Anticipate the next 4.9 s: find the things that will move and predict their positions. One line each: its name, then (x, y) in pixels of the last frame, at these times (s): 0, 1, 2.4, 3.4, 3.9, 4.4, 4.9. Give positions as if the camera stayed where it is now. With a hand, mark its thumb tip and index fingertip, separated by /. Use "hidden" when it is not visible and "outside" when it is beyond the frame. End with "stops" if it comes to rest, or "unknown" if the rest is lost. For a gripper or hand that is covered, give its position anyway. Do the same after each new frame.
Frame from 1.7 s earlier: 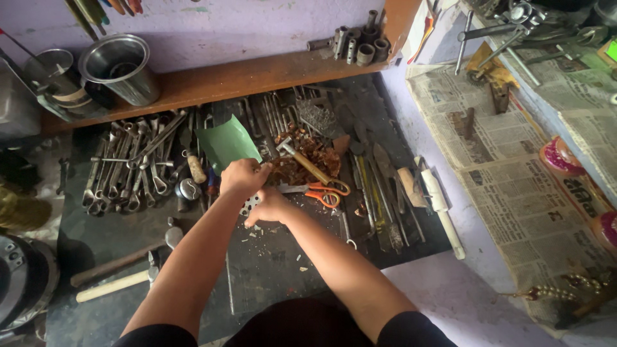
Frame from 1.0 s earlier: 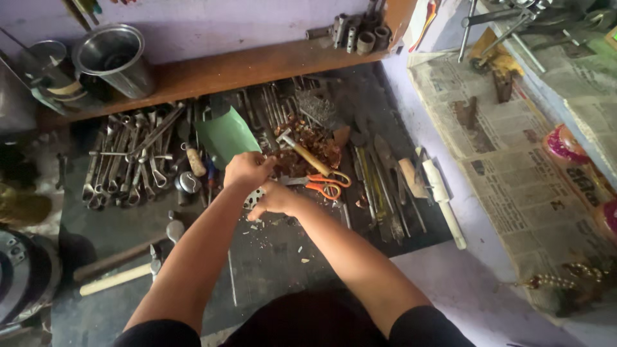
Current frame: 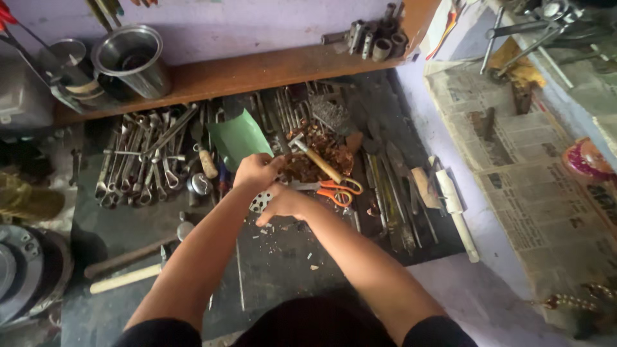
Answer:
left hand: (284, 161)/(274, 166) (295, 166)/(286, 167) (295, 172)/(287, 171) (295, 170)/(285, 167) (294, 167)/(286, 169) (289, 161)/(279, 166) (285, 154)/(278, 160)
right hand: (262, 226)/(255, 192) (268, 213)/(268, 190) (276, 232)/(272, 190) (272, 227)/(269, 192) (276, 220)/(262, 191) (274, 232)/(269, 185) (269, 220)/(257, 191)

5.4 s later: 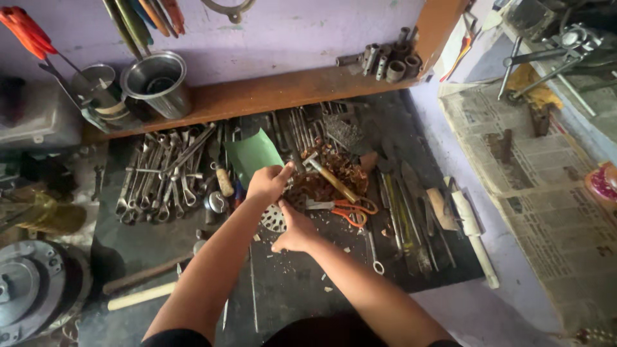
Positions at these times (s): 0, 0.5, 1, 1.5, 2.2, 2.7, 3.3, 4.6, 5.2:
round perforated metal motor stator: (276, 215) (279, 214) (287, 206) (287, 189) (291, 213) (291, 215) (290, 218) (296, 212) (298, 212)
small brown piece of sandpaper: hidden hidden (332, 179) (325, 189) (292, 194) (293, 188) (288, 192) (298, 183) (312, 165)
left hand: (291, 162)/(285, 174) (282, 209)/(285, 190) (280, 216)/(278, 205) (273, 207)/(273, 196) (284, 213)/(282, 208) (279, 215)/(277, 214) (282, 220)/(280, 217) (280, 227)/(282, 219) (280, 226)/(282, 218)
right hand: (275, 248)/(282, 197) (281, 227)/(284, 201) (334, 186)/(331, 184) (322, 195)/(329, 184) (297, 212)/(280, 202) (304, 205)/(287, 189) (298, 201)/(280, 191) (305, 190)/(303, 187) (307, 180)/(297, 173)

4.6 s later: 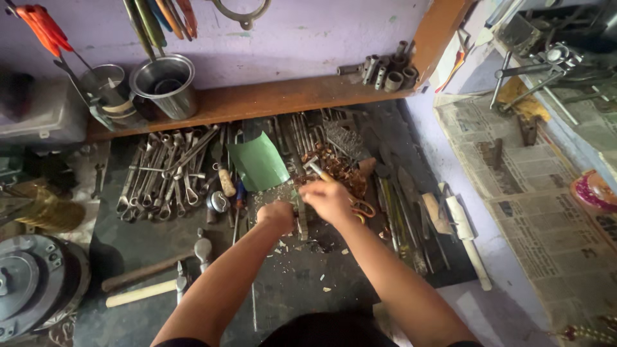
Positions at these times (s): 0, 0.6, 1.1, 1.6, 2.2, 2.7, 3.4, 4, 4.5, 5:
round perforated metal motor stator: (300, 214) (301, 214) (301, 213) (300, 215) (301, 214) (302, 214) (305, 212) (305, 213) (307, 210) (316, 212)
small brown piece of sandpaper: (304, 185) (319, 167) (315, 170) (302, 185) (296, 188) (296, 192) (296, 189) (296, 190) (301, 185) (319, 180)
left hand: (284, 228)/(286, 221) (283, 227)/(286, 220) (285, 225)/(285, 218) (286, 221)/(284, 215) (286, 224)/(284, 214) (291, 224)/(284, 214) (290, 211)/(289, 212) (289, 211)/(289, 212) (292, 220)/(290, 213) (302, 208)/(301, 211)
right hand: (310, 192)/(308, 189) (314, 182)/(304, 174) (308, 191)/(299, 186) (298, 192)/(302, 189) (290, 188)/(297, 184) (296, 192)/(305, 195) (298, 185)/(306, 184) (297, 184)/(304, 183) (299, 186)/(307, 186) (326, 180)/(328, 179)

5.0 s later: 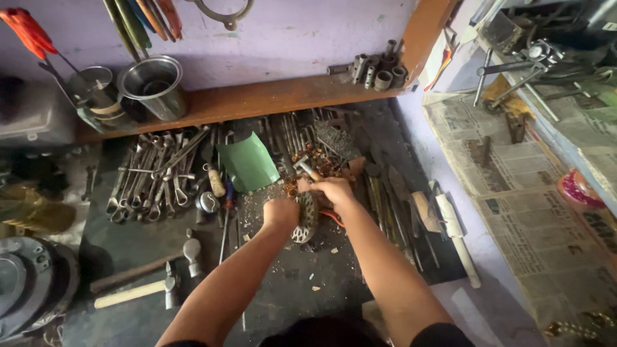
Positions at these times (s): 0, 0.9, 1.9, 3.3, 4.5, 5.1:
round perforated metal motor stator: (305, 217) (271, 199) (281, 201) stops
small brown piece of sandpaper: (307, 185) (318, 205) hidden hidden hidden hidden
left hand: (291, 213)/(290, 216) (266, 203)/(265, 203) (283, 205)/(282, 204) (279, 202)/(280, 203) stops
right hand: (314, 185)/(315, 183) (324, 198)/(325, 196) (297, 203)/(297, 197) (296, 213)/(293, 208) (301, 206)/(299, 202) (297, 208)/(294, 202)

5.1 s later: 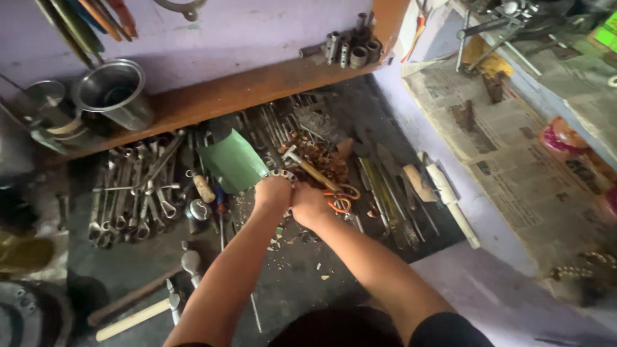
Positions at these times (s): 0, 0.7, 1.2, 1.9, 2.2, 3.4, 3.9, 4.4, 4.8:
round perforated metal motor stator: (281, 192) (281, 191) (284, 196) (279, 203) stops
left hand: (280, 191)/(280, 193) (285, 195)/(281, 192) (290, 174)/(282, 177) (290, 176)/(278, 186) (289, 172)/(279, 187) (290, 170)/(278, 186) (292, 174)/(279, 187) stops
right hand: (297, 197)/(293, 191) (297, 197)/(294, 194) (297, 201)/(292, 197) (293, 202)/(292, 196) (296, 191)/(289, 183) (282, 214)/(283, 210) (285, 204)/(287, 200) (280, 219)/(281, 206) (289, 205)/(289, 208)

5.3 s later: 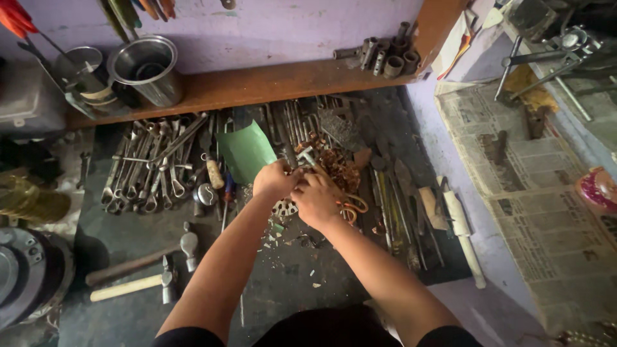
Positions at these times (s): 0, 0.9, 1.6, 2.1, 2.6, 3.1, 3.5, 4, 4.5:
right hand: (298, 199)/(294, 195) (301, 199)/(294, 193) (297, 207)/(290, 204) (299, 195)/(291, 193) (294, 205)/(287, 201) (289, 216)/(282, 213) (292, 209)/(286, 208) (290, 206)/(286, 204) (288, 218)/(284, 218)

